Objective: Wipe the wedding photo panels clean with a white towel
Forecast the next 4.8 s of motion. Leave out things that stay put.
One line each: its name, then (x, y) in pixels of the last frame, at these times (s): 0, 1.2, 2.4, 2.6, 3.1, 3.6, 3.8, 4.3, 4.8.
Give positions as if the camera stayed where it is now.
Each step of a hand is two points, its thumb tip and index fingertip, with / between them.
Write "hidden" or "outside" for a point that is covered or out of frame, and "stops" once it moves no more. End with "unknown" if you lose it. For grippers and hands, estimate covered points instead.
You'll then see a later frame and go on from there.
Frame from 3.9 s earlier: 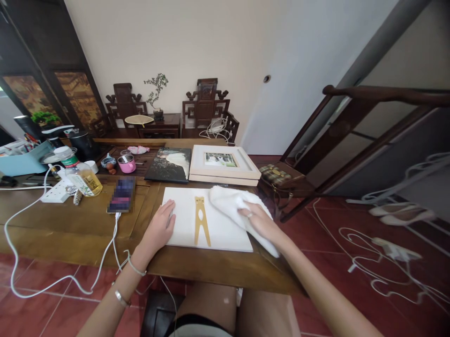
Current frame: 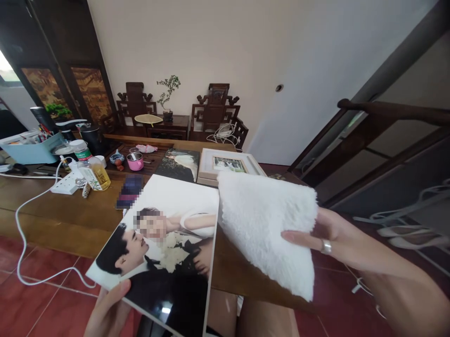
white fluffy towel: (267, 225) (245, 236) stops
white wedding portrait panel: (165, 248) (164, 227) (162, 178) (167, 171) (176, 169) (177, 167) (177, 168) (178, 167) (184, 166)
dark wedding photo panel: (179, 165) (173, 163) (173, 154) (172, 152) (176, 151) (176, 151) (177, 152) (177, 154) (180, 154)
left hand: (123, 276)/(128, 250) (150, 254)/(141, 241) (153, 198)/(153, 194) (162, 193)/(159, 190) (174, 181)/(173, 183) (177, 177)/(178, 180) (177, 177)/(178, 179) (177, 174)/(176, 177) (177, 162)/(178, 158)
right hand: (277, 227)/(276, 217) (194, 182)/(189, 177) (180, 164)/(174, 159) (186, 160)/(175, 157) (187, 159)/(177, 154) (185, 160)/(175, 156) (187, 162)/(177, 158) (187, 166)/(178, 160) (187, 167)/(180, 160)

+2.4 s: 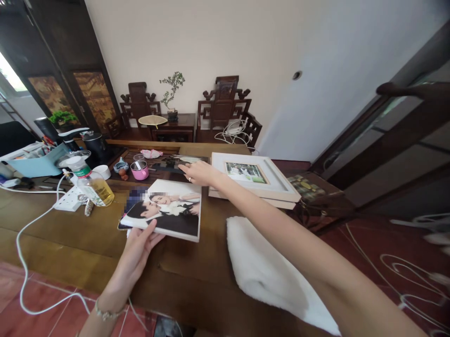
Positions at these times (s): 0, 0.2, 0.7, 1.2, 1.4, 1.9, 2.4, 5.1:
white fluffy towel: (273, 273) (273, 273) (273, 273) (273, 273) (273, 273) (273, 273) (273, 273) (350, 229)
white wedding portrait panel: (167, 208) (173, 196) (184, 186) (185, 183) (185, 183) (185, 185) (193, 186) (193, 186)
left hand: (158, 221)/(158, 215) (168, 212)/(164, 209) (181, 194)/(181, 196) (185, 188)/(186, 191) (184, 189)/(186, 190) (184, 186)/(184, 190) (184, 172)/(185, 167) unknown
right hand: (188, 175)/(181, 169) (194, 171)/(182, 166) (196, 169)/(183, 163) (193, 170)/(182, 165) (195, 173)/(184, 167) (195, 176)/(185, 170) (195, 178)/(187, 171) (360, 266)/(340, 257)

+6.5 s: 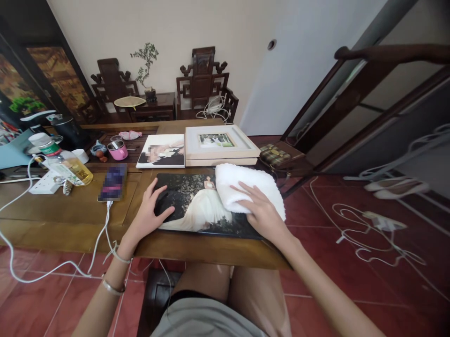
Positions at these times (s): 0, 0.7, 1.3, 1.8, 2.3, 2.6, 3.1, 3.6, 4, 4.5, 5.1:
white fluffy towel: (247, 190) (237, 181) (242, 200) (237, 206) (237, 183) (238, 215) (237, 184) (243, 217) (235, 184) (234, 207) (239, 218)
right hand: (255, 214)/(233, 206) (242, 200)/(219, 193) (256, 230)/(229, 225) (251, 237)/(224, 234) (242, 206)/(220, 200) (252, 246)/(227, 244) (243, 206)/(222, 200) (262, 251)/(236, 248) (239, 207)/(217, 201) (252, 237)/(226, 236) (262, 249)/(237, 253)

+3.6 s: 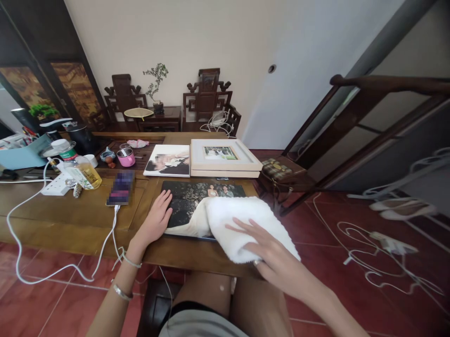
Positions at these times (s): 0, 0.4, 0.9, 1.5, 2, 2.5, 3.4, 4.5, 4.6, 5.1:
white fluffy towel: (247, 227) (239, 195) (239, 217) (243, 228) (236, 190) (233, 194) (244, 218) (246, 199) (245, 196) (246, 206)
right hand: (266, 263)/(240, 258) (243, 217)/(222, 210) (257, 249)/(231, 246) (266, 261)/(242, 264) (243, 210)/(221, 203) (238, 217)/(218, 211) (255, 251)/(232, 246) (246, 222)/(227, 212) (244, 217)/(227, 207) (249, 231)/(232, 225)

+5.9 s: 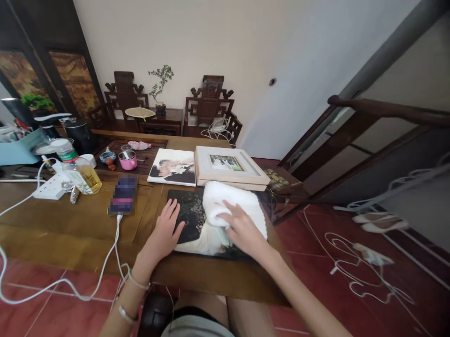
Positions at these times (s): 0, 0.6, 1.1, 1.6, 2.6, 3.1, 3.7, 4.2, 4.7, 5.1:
white fluffy towel: (233, 207) (231, 203) (250, 224) (254, 214) (248, 220) (245, 235) (252, 245) (246, 202) (262, 253) (245, 204)
right hand: (235, 230)/(214, 220) (232, 226)/(215, 221) (264, 257)/(243, 253) (254, 240)/(237, 235) (246, 244)/(229, 238) (248, 264)/(230, 259) (259, 276)/(241, 275) (240, 215)/(230, 213) (270, 286)/(258, 290) (239, 218)/(230, 215)

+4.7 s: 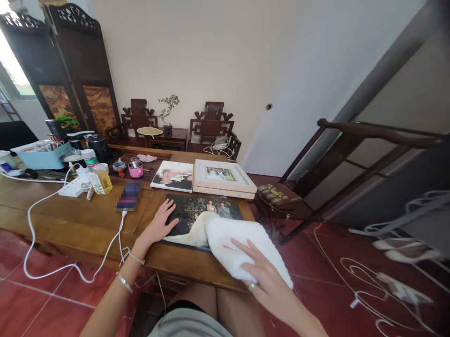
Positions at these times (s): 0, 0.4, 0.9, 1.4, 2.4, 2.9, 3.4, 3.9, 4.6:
white fluffy towel: (243, 247) (233, 207) (241, 248) (227, 209) (222, 227) (212, 207) (219, 237) (227, 212) (222, 214)
right hand: (248, 276)/(238, 279) (227, 220)/(220, 217) (244, 278)/(233, 281) (222, 225)/(214, 222) (220, 252)/(206, 248) (206, 221)/(197, 217) (224, 262)/(210, 262) (220, 227)/(212, 223) (216, 229)/(207, 226)

